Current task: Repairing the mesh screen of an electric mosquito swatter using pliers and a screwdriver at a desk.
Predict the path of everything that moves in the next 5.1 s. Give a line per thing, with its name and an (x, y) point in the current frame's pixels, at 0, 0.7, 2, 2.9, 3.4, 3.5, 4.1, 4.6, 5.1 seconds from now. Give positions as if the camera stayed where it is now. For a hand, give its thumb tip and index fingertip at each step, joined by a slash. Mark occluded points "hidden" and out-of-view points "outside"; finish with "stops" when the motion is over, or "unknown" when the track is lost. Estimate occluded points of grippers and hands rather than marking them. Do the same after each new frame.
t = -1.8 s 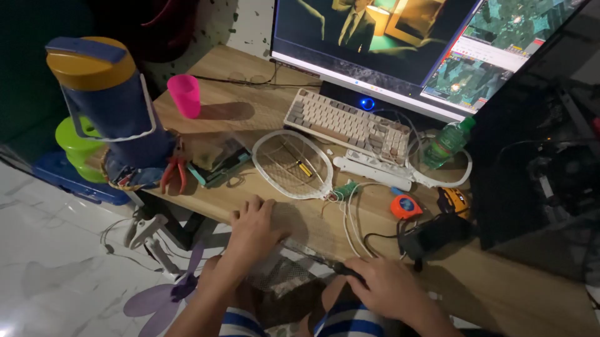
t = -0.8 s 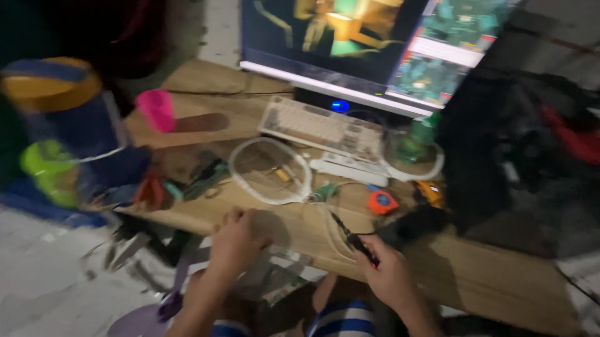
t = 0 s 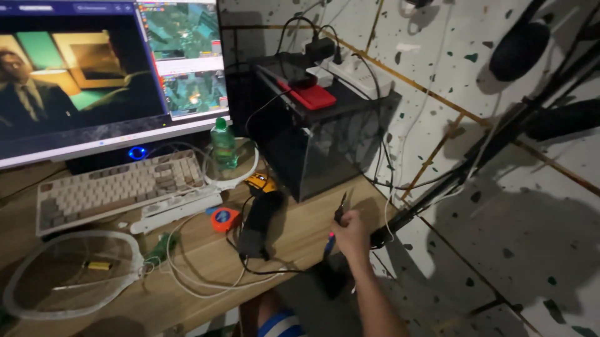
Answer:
black soldering iron: (336, 227) (317, 222) (315, 231) stops
left hand: (137, 320)/(119, 288) outside/(73, 331) outside outside outside outside outside outside outside
right hand: (332, 220)/(344, 220) (295, 230)/(302, 231) outside outside (185, 314)/(186, 313) (149, 283)/(146, 272) (132, 283)/(129, 282) (154, 275)/(147, 280) (177, 317)/(181, 318)

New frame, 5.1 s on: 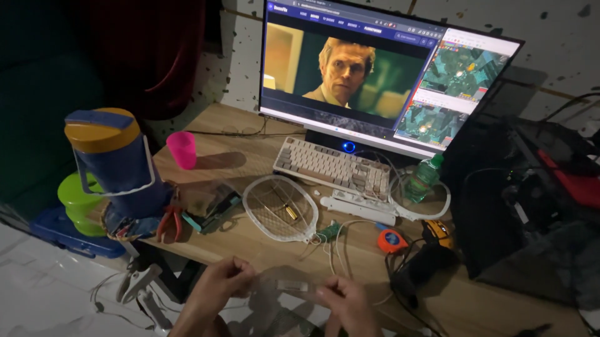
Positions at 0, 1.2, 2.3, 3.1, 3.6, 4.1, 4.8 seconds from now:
loose wire mesh sheet: (279, 307) (288, 317) (288, 317) (289, 320) (287, 324) (291, 327) (293, 326)
left hand: (250, 273)/(249, 275) (278, 276)/(278, 255) (282, 282)/(281, 278) (283, 275)/(282, 278) (286, 276)/(285, 279) (292, 289)/(291, 288) (291, 286)/(291, 289)
right hand: (321, 289)/(322, 292) (326, 294)/(325, 295) (321, 274)/(319, 270) (313, 287)/(313, 281) (312, 285)/(311, 284) (306, 289)/(305, 287) (318, 279)/(313, 272)

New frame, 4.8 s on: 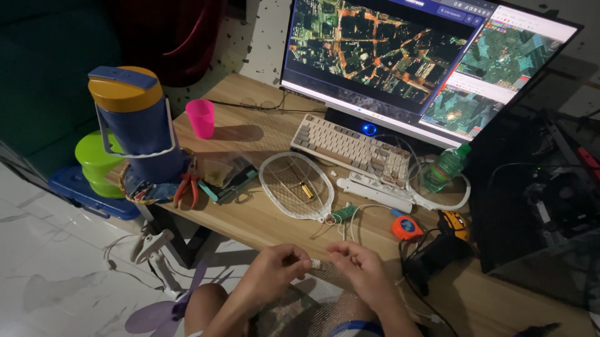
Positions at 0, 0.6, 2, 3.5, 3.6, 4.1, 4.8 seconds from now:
loose wire mesh sheet: (307, 301) (306, 302) (292, 233) (286, 201) (282, 199) (268, 188) (276, 177)
left hand: (308, 264)/(307, 267) (308, 262)/(308, 263) (290, 267)/(294, 272) (304, 244)/(306, 243) (304, 239)/(305, 238) (289, 225)/(289, 222) (300, 213)/(297, 211)
right hand: (334, 259)/(329, 252) (330, 267)/(329, 269) (334, 270)/(331, 258) (317, 244)/(315, 244) (318, 238)/(316, 238) (324, 236)/(320, 228) (322, 222)/(321, 217)

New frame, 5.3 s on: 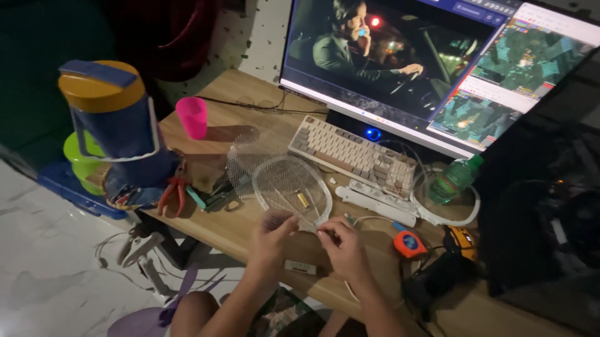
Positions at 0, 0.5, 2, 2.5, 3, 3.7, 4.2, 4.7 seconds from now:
loose wire mesh sheet: (272, 180) (276, 189) (269, 189) (267, 187) (255, 187) (200, 211) (143, 246) (80, 264)
left hand: (294, 219)/(293, 218) (302, 227)/(299, 225) (296, 226)/(294, 225) (293, 226)/(291, 226) (287, 226)/(284, 223) (238, 253)/(238, 248) (164, 278)/(164, 274) (141, 283)/(142, 279)
right hand: (321, 233)/(321, 230) (314, 233)/(317, 231) (311, 240)/(314, 233) (316, 233)/(318, 231) (320, 234)/(316, 224) (292, 235)/(284, 227) (168, 221)/(169, 212) (150, 204)/(159, 204)

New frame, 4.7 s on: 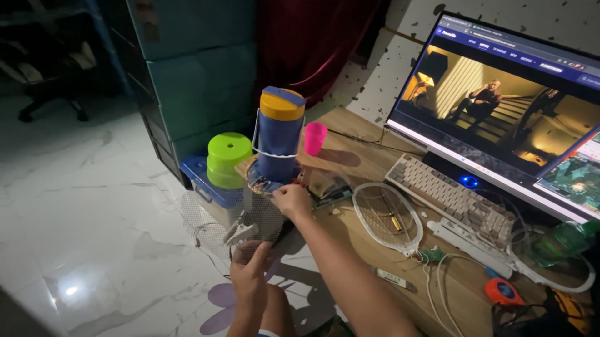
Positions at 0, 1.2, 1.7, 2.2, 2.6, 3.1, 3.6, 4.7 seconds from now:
loose wire mesh sheet: (230, 217) (346, 212) (373, 215) (359, 213) (344, 208) (342, 212) (351, 215) (351, 217)
red-handled pliers: hidden (398, 260) (422, 287) (412, 303) (405, 306) (374, 312) (373, 305) (378, 305)
left hand: (263, 246)/(262, 244) (367, 264)/(365, 259) (392, 279)/(393, 276) (380, 272)/(381, 271) (361, 263)/(359, 258) (361, 263)/(359, 256) (368, 278)/(365, 269) (375, 285)/(375, 281)
right hand: (273, 191)/(277, 194) (408, 294)/(408, 272) (406, 315)/(413, 292) (402, 320)/(402, 292) (403, 329)/(394, 287) outside/(369, 321) outside/(372, 300) (369, 332)/(367, 307)

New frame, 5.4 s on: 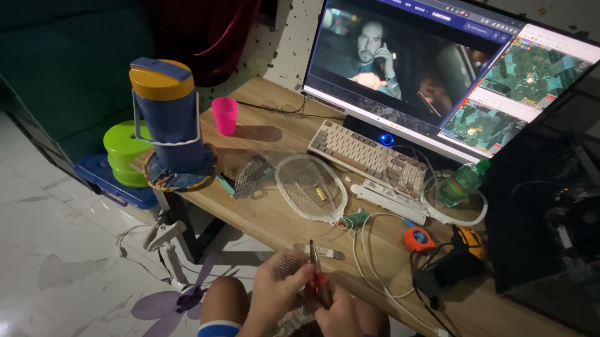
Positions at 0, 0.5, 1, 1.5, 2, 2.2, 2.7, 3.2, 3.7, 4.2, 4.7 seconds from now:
loose wire mesh sheet: (277, 201) (279, 199) (278, 200) (279, 199) (279, 200) (280, 200) (279, 199) (277, 200) (265, 198) stops
left hand: (309, 269)/(308, 262) (305, 267)/(306, 269) (306, 267)/(307, 269) (306, 266)/(306, 268) (306, 267)/(308, 268) (306, 266)/(308, 266) (306, 265)/(306, 265) (307, 265)/(308, 267) (296, 256)/(299, 257) (298, 255)/(300, 254) (301, 257)/(303, 257)
right hand: (307, 297)/(307, 279) (311, 296)/(308, 279) (310, 295)/(308, 277) (312, 293)/(309, 285) (311, 290)/(311, 284) (312, 287)/(312, 280) (307, 286)/(305, 278) (311, 282)/(311, 277) (311, 295)/(309, 273) (314, 298)/(318, 277) (314, 299)/(316, 278)

